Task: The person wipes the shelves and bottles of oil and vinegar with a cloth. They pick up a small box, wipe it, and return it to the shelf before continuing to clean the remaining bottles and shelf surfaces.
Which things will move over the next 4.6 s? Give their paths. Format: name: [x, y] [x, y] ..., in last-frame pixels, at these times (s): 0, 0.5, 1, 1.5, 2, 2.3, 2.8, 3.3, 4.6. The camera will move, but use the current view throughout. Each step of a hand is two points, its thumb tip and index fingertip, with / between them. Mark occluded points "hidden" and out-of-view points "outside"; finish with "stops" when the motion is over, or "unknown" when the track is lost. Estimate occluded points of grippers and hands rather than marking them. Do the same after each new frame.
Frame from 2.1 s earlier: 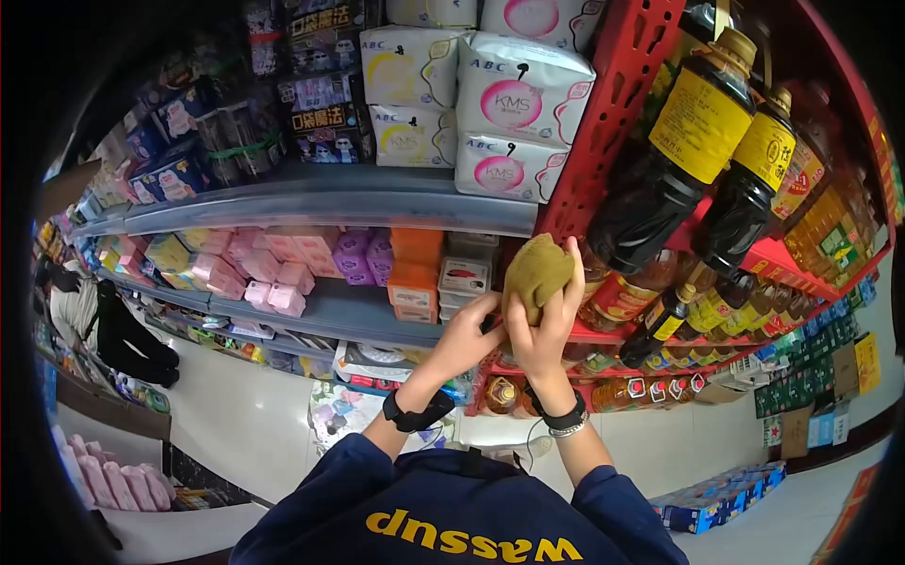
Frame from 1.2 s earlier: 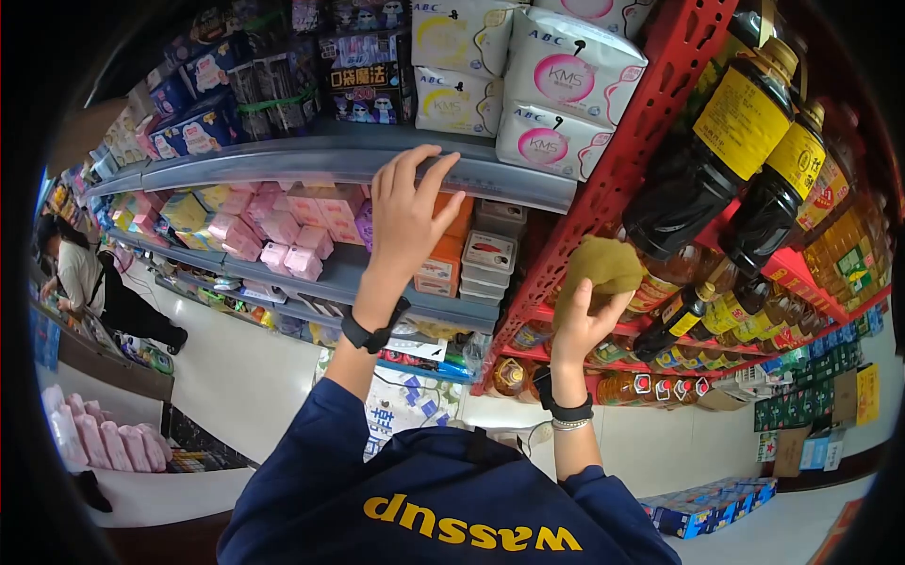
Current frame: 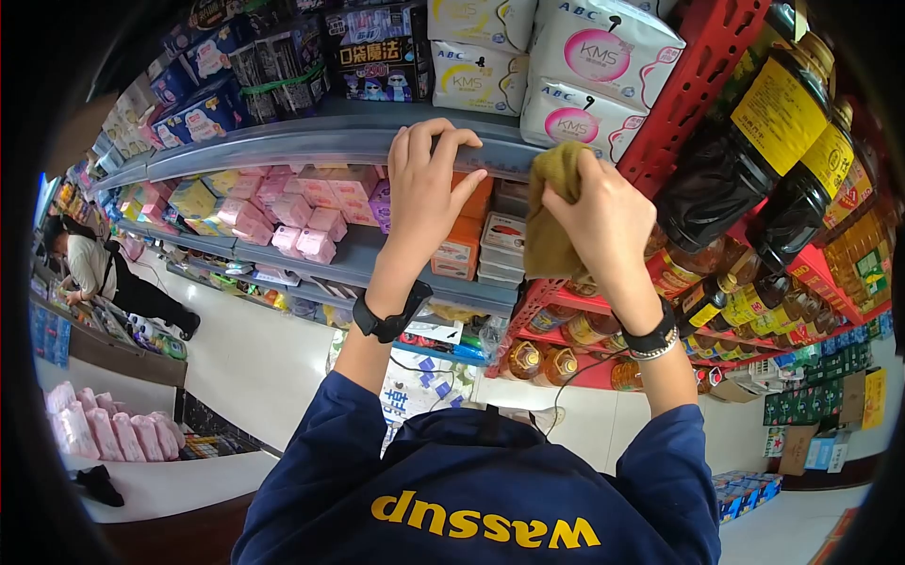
olive-green cleaning cloth: [553, 205] [603, 240] [592, 312] [564, 329] [601, 273] [553, 268] [589, 279] [586, 290] [541, 324]
left hand: [480, 173]/[470, 143] [481, 173]/[472, 142] [483, 172]/[477, 146] [468, 182]/[465, 151] [515, 311]/[514, 296] [549, 303]/[541, 279] [555, 306]/[544, 278] [562, 320]/[558, 312] [541, 299]/[527, 280]
right hand: [555, 189]/[582, 175] [609, 230]/[631, 234] [592, 308]/[611, 309] [565, 332]/[580, 324] [590, 272]/[614, 262] [558, 269]/[579, 260] [593, 272]/[609, 265] [583, 288]/[598, 277] [535, 354]/[545, 334]

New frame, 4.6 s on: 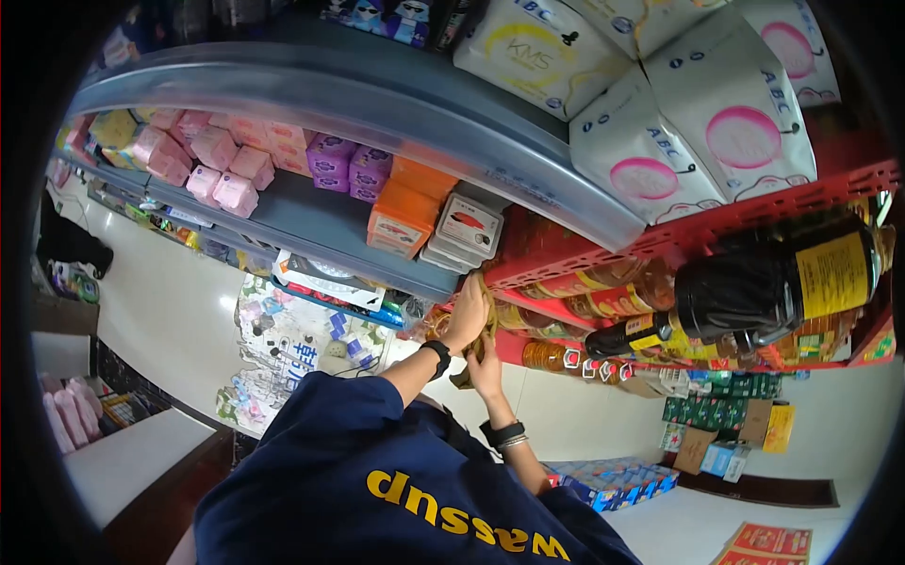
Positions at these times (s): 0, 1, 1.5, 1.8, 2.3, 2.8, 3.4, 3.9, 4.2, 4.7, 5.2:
olive-green cleaning cloth: [482, 322] [553, 261] [561, 274] [529, 320] [616, 260] [572, 267] [523, 277] [491, 315] [492, 310] [549, 321] [542, 315]
left hand: [486, 297]/[475, 272] [563, 301]/[551, 266] [574, 266]/[560, 231] [550, 275]/[539, 242] [611, 270]/[594, 222] [572, 272]/[556, 230] [533, 289]/[515, 248] [481, 325]/[471, 298] [491, 341]/[479, 317] [481, 373]/[479, 359] [473, 368]/[471, 354]
right hand: [470, 352]/[483, 332] [526, 348]/[534, 332] [534, 334]/[546, 314] [522, 351]/[531, 330] [605, 265]/[639, 248] [570, 278]/[580, 260] [522, 290]/[527, 280] [498, 323]/[511, 304] [500, 308]/[513, 285] [562, 326]/[572, 310] [556, 324]/[568, 306]

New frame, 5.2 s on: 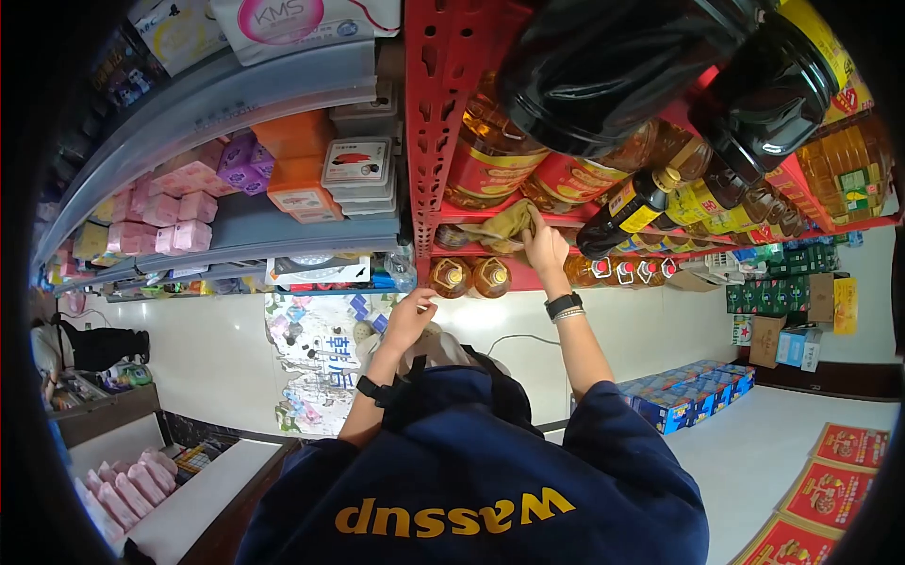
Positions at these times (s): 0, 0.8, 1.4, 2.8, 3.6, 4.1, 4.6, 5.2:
olive-green cleaning cloth: [503, 225] [495, 222] [501, 226] [501, 272] [497, 148] [510, 185] [493, 145] [518, 146]
left hand: [435, 307]/[432, 293] [449, 323]/[449, 311] [433, 322]/[433, 310] [484, 300]/[482, 287] [404, 277]/[410, 265] [422, 293]/[429, 282] [427, 301]/[437, 291] [428, 312]/[439, 302]
right hand: [523, 230]/[532, 205] [515, 212]/[518, 184] [518, 224]/[528, 202] [483, 313]/[518, 267] [520, 88]/[583, 75] [495, 182]/[540, 169] [520, 73]/[570, 60] [515, 131]/[572, 115]

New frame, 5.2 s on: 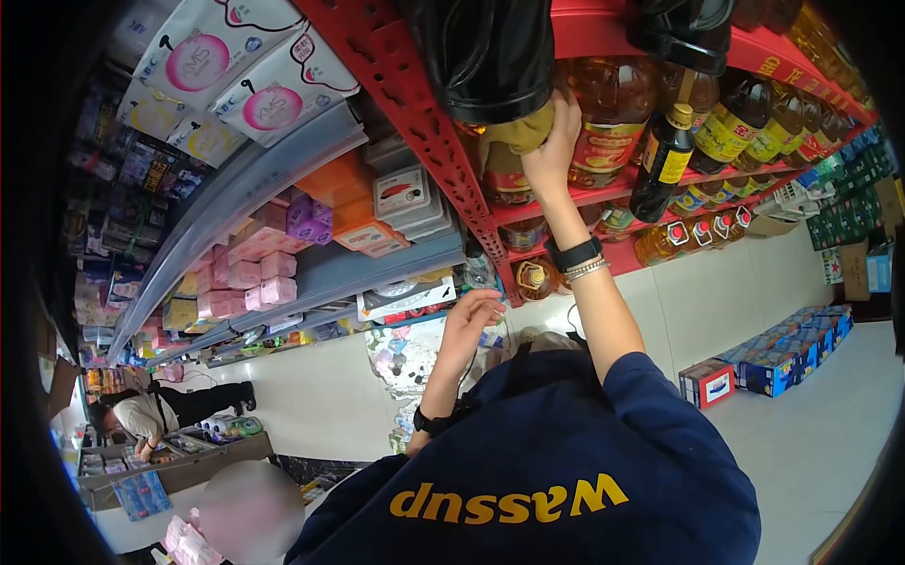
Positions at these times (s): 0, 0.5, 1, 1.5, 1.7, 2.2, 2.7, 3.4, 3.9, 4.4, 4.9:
olive-green cleaning cloth: [518, 134] [525, 130] [524, 114] [549, 128] [551, 130] [510, 142] [536, 158] [542, 162] [495, 152] [526, 144] [504, 144]
left hand: [489, 304]/[498, 294] [514, 256]/[507, 223] [543, 155]/[541, 109] [548, 213]/[541, 164] [513, 184]/[474, 141] [520, 201]/[482, 164] [557, 242]/[534, 196] [548, 240]/[536, 200] [526, 245]/[519, 208] [513, 249]/[509, 220] [524, 256]/[520, 233]
right hand: [510, 122]/[552, 89] [520, 87]/[558, 52] [525, 93]/[547, 61] [538, 152]/[553, 118] [476, 130]/[468, 106] [483, 153]/[469, 130] [528, 181]/[530, 157] [538, 177]/[544, 152] [514, 113]/[526, 80] [533, 87]/[545, 57] [518, 157]/[514, 126]

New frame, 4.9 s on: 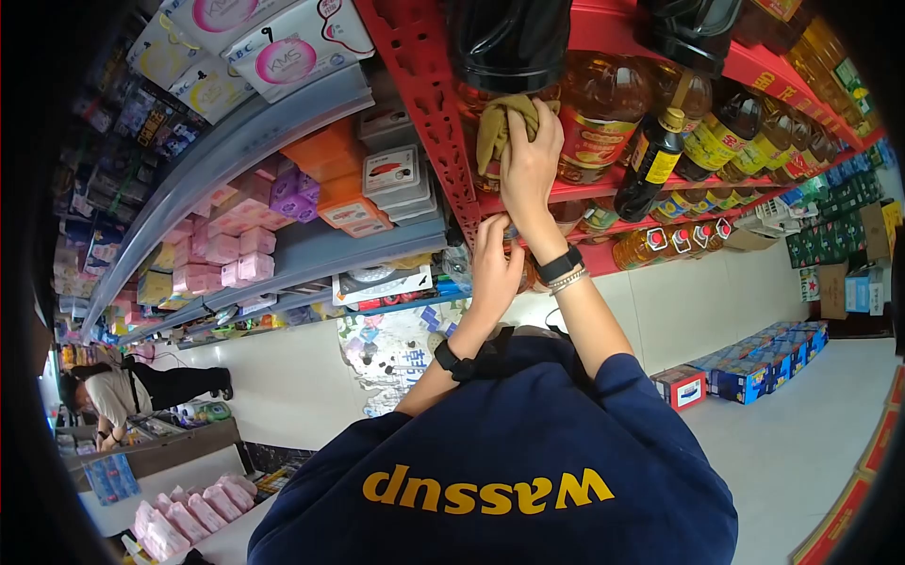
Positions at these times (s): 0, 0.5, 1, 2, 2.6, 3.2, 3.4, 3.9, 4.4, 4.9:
olive-green cleaning cloth: [502, 127] [533, 126] [522, 176] [545, 183] [521, 194] [455, 151] [430, 125] [472, 199] [472, 195] [532, 199]
left hand: [511, 240]/[509, 217] [482, 255]/[481, 233] [500, 256]/[505, 236] [437, 274]/[434, 252] [437, 279]/[437, 262] [454, 275]/[456, 258] [451, 278]/[452, 261] [448, 281]/[458, 269] [450, 277]/[459, 265] [456, 280]/[464, 271]
right hand: [514, 141]/[514, 111] [546, 75]/[558, 50] [523, 182]/[543, 156] [538, 188]/[569, 175] [519, 207]/[541, 182] [453, 149]/[484, 93] [430, 125]/[462, 82] [476, 207]/[484, 181] [472, 202]/[483, 174] [531, 213]/[546, 185]

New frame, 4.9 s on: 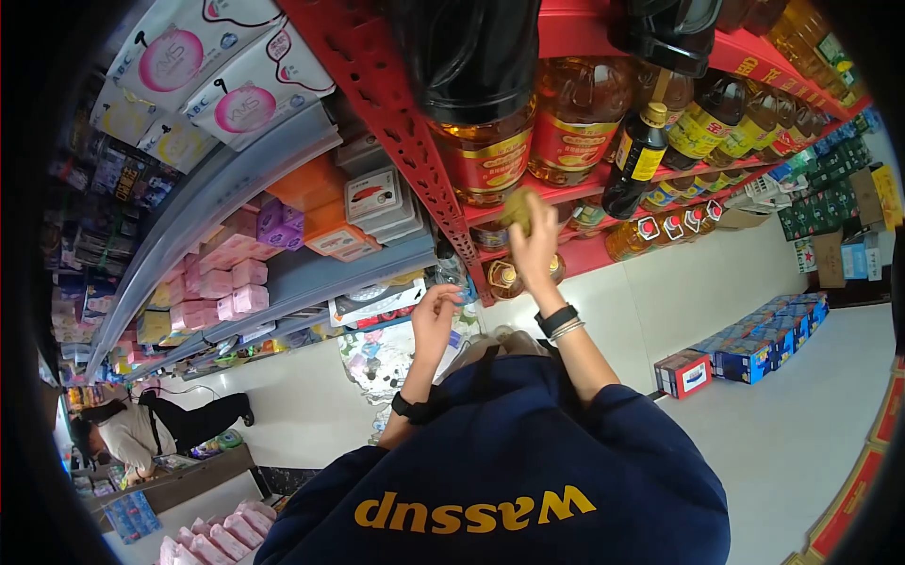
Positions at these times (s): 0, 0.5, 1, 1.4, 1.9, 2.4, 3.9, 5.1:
olive-green cleaning cloth: [518, 210] [615, 114] [565, 132] [624, 122] [608, 123] [607, 107] [552, 191] [634, 133]
left hand: [449, 300]/[456, 289] [439, 311]/[449, 300] [428, 304]/[434, 295] [483, 293]/[491, 284] [545, 273]/[550, 263] [527, 288]/[532, 276] [497, 307]/[499, 293] [538, 306]/[545, 293]
right hand: [517, 224]/[531, 195] [553, 87]/[557, 64] [568, 147]/[567, 131] [623, 49]/[626, 37] [620, 74]/[623, 55] [607, 44]/[607, 36] [550, 207]/[541, 199] [626, 146]/[636, 135]

